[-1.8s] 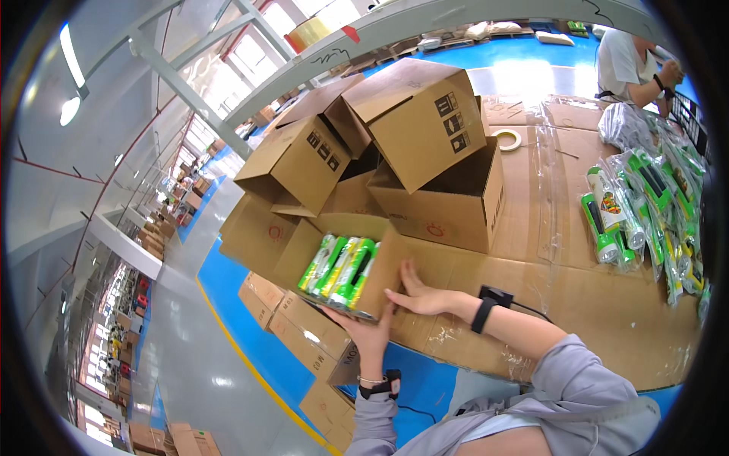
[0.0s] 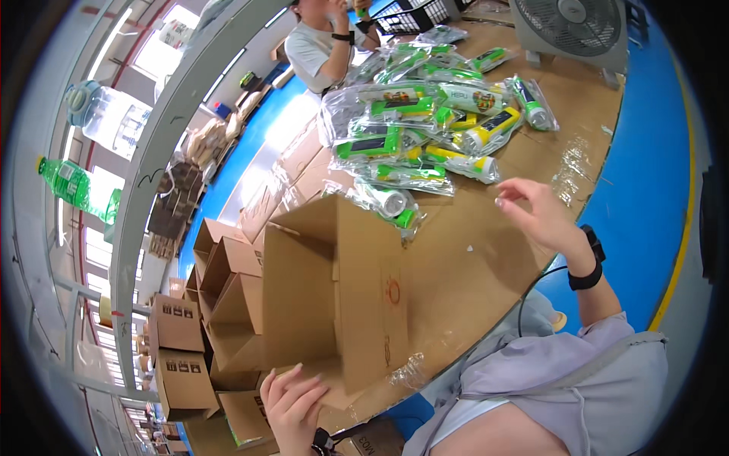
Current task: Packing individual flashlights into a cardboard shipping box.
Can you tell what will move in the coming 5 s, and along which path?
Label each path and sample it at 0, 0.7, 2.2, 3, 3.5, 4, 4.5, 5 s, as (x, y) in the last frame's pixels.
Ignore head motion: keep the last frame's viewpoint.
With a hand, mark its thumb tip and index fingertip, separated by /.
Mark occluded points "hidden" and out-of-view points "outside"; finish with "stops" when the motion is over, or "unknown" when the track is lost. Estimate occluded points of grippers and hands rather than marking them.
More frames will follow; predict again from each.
open cardboard shipping box: (333, 299) (343, 341) (349, 345) stops
bagged yellow flashlight: (462, 163) (456, 158) (285, 316) (288, 324) (278, 320) (290, 306) (280, 326) (271, 352)
left hand: (322, 405)/(323, 396) (281, 400)/(292, 397) (332, 359)/(307, 310) (298, 343)/(282, 298) (279, 338)/(278, 295) (271, 311)/(291, 284) (274, 330)/(277, 300) (254, 376)/(249, 318)
right hand: (500, 211)/(495, 199) (479, 179)/(478, 163) (284, 337)/(283, 338) (295, 349)/(283, 320) (301, 347)/(275, 305) (303, 359)/(279, 324) (310, 351)/(300, 314) (315, 379)/(299, 337)

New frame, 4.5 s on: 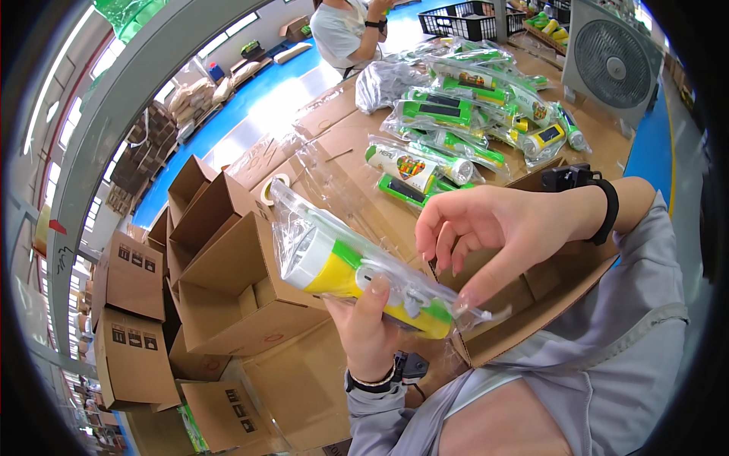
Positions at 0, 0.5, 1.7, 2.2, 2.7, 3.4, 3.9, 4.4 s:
open cardboard shipping box: (524, 279) (524, 279) (553, 227) (547, 230) (549, 234) (521, 231) (497, 230) (492, 242)
bagged yellow flashlight: (364, 279) (377, 318) (530, 272) (506, 296) (498, 303) (472, 292) (464, 282) (464, 282)
bagged green flashlight: (402, 166) (402, 166) (402, 166) (402, 166) (402, 166) (402, 166) (402, 166) (407, 151)
left hand: (371, 281)/(356, 242) (342, 366)/(322, 260) (487, 329)/(467, 276) (473, 341)/(462, 281) (472, 348)/(467, 287) (461, 314)/(445, 257) (438, 303)/(419, 246) (446, 299)/(423, 244)
right hand: (464, 303)/(426, 254) (452, 352)/(410, 294) (544, 284)/(556, 275) (508, 315)/(504, 297) (511, 316)/(510, 299) (479, 316)/(482, 302) (377, 155)/(384, 159) (411, 162)/(396, 132)

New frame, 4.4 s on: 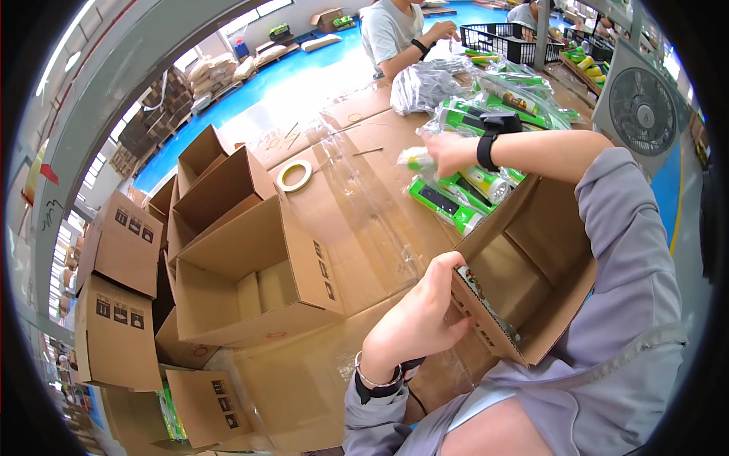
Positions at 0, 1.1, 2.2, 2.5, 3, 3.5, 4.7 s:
open cardboard shipping box: (526, 268) (561, 267) stops
bagged green flashlight: (439, 162) (495, 268) (456, 194) (476, 203) (487, 202) (431, 201) (580, 246)
left hand: (472, 319)/(461, 260) (486, 310)/(394, 270) (448, 278)/(404, 235) (460, 287)/(419, 237) (403, 263)/(416, 229) (405, 286)/(364, 255) (472, 275)/(440, 212)
right hand: (442, 173)/(431, 141) (519, 297)/(485, 294) (487, 134)/(454, 100) (503, 175)/(482, 145) (544, 101)/(554, 147) (482, 113)/(443, 138) (550, 261)/(559, 258)

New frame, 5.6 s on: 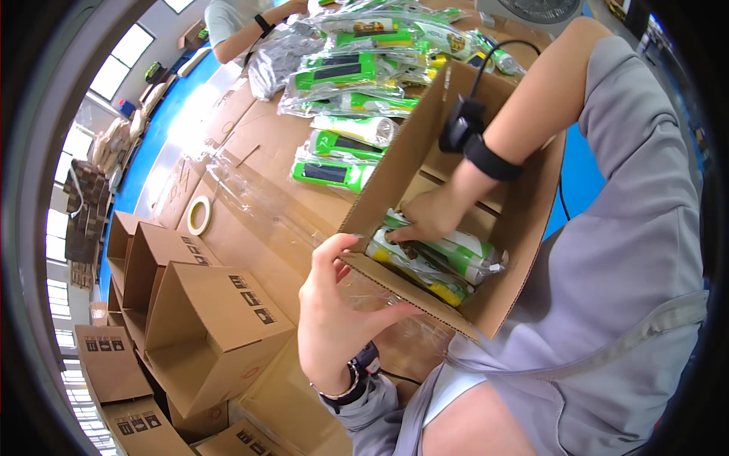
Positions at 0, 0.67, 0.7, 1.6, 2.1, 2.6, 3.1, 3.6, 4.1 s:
open cardboard shipping box: (453, 205) (451, 211) (451, 210) (423, 247) (436, 243) (454, 267) stops
bagged green flashlight: (444, 245) (433, 249) (433, 249) (402, 289) stops
bagged green flashlight: (354, 129) (354, 129) (354, 129) (348, 125) (346, 124) (228, 210) (185, 334) (239, 330) (192, 314)
left hand: (415, 301)/(355, 239) (386, 298)/(348, 246) (392, 299)/(349, 245) (369, 307)/(323, 267) (388, 302)/(340, 267) (319, 269)/(219, 270) (250, 350)/(217, 310) (345, 330)/(276, 281) (199, 366)/(209, 354)
right hand: (397, 245)/(421, 234) (468, 285)/(406, 235) (469, 286)/(405, 232) (293, 216)/(327, 215) (366, 138)/(378, 130) (308, 78)/(303, 116) (168, 148)/(213, 206) (213, 342)/(221, 299) (285, 253)/(236, 211)

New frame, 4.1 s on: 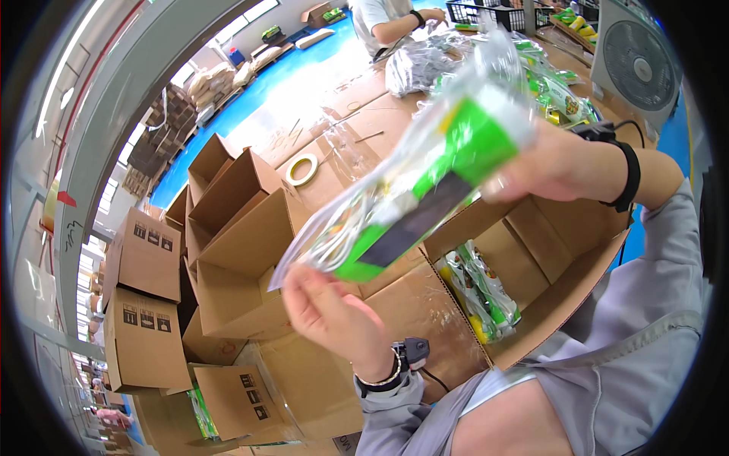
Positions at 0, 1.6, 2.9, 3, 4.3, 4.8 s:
bagged green flashlight: (421, 182) (517, 271) (358, 239) (356, 233) (511, 266) (505, 273)
left hand: (299, 270)/(314, 265) (307, 298)/(384, 294) (496, 301)/(388, 260) (506, 304)/(391, 258) (451, 269)/(435, 255) (450, 266)/(442, 255)
right hand: (495, 174)/(444, 147) (524, 173)/(515, 217) (380, 309)/(335, 175) (379, 309)/(335, 174) (504, 276)/(516, 274) (506, 298)/(526, 279)

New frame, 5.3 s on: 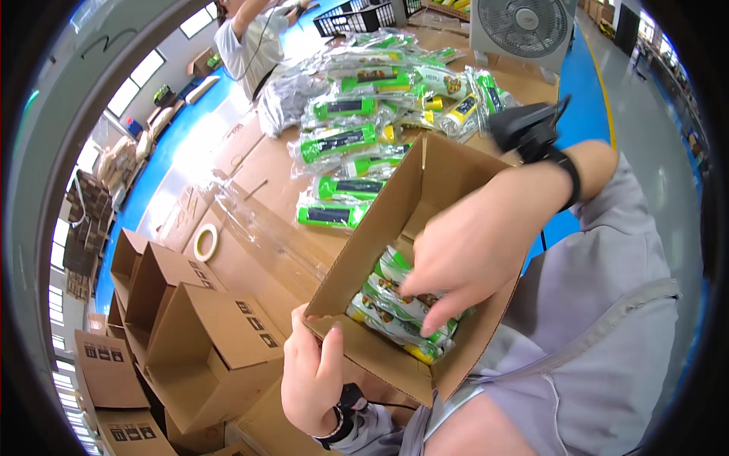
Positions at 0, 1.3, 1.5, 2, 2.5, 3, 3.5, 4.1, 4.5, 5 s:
open cardboard shipping box: (416, 268) (424, 259) (424, 262) (422, 263) (418, 303) (418, 303) (418, 303) (431, 271) (437, 265) (449, 259)
bagged green flashlight: (490, 96) (489, 146) (496, 139) (509, 109) (412, 197) (367, 249) (475, 288) (473, 216) (459, 236) (451, 243)
left hand: (332, 328)/(322, 307) (332, 319)/(320, 302) (334, 321)/(322, 304) (336, 317)/(317, 297) (406, 382)/(312, 301) (269, 353)/(260, 328) (387, 347)/(395, 348) (335, 306)/(332, 291) (332, 315)/(326, 301) outside/(254, 433)
right hand: (439, 323)/(441, 291) (501, 129)/(484, 132) (511, 117)/(489, 117) (523, 92)/(495, 88) (410, 262)/(359, 254) (464, 11)/(374, 38) (437, 342)/(446, 340) (416, 231)/(434, 232) (398, 246)/(418, 221) (474, 270)/(454, 241)

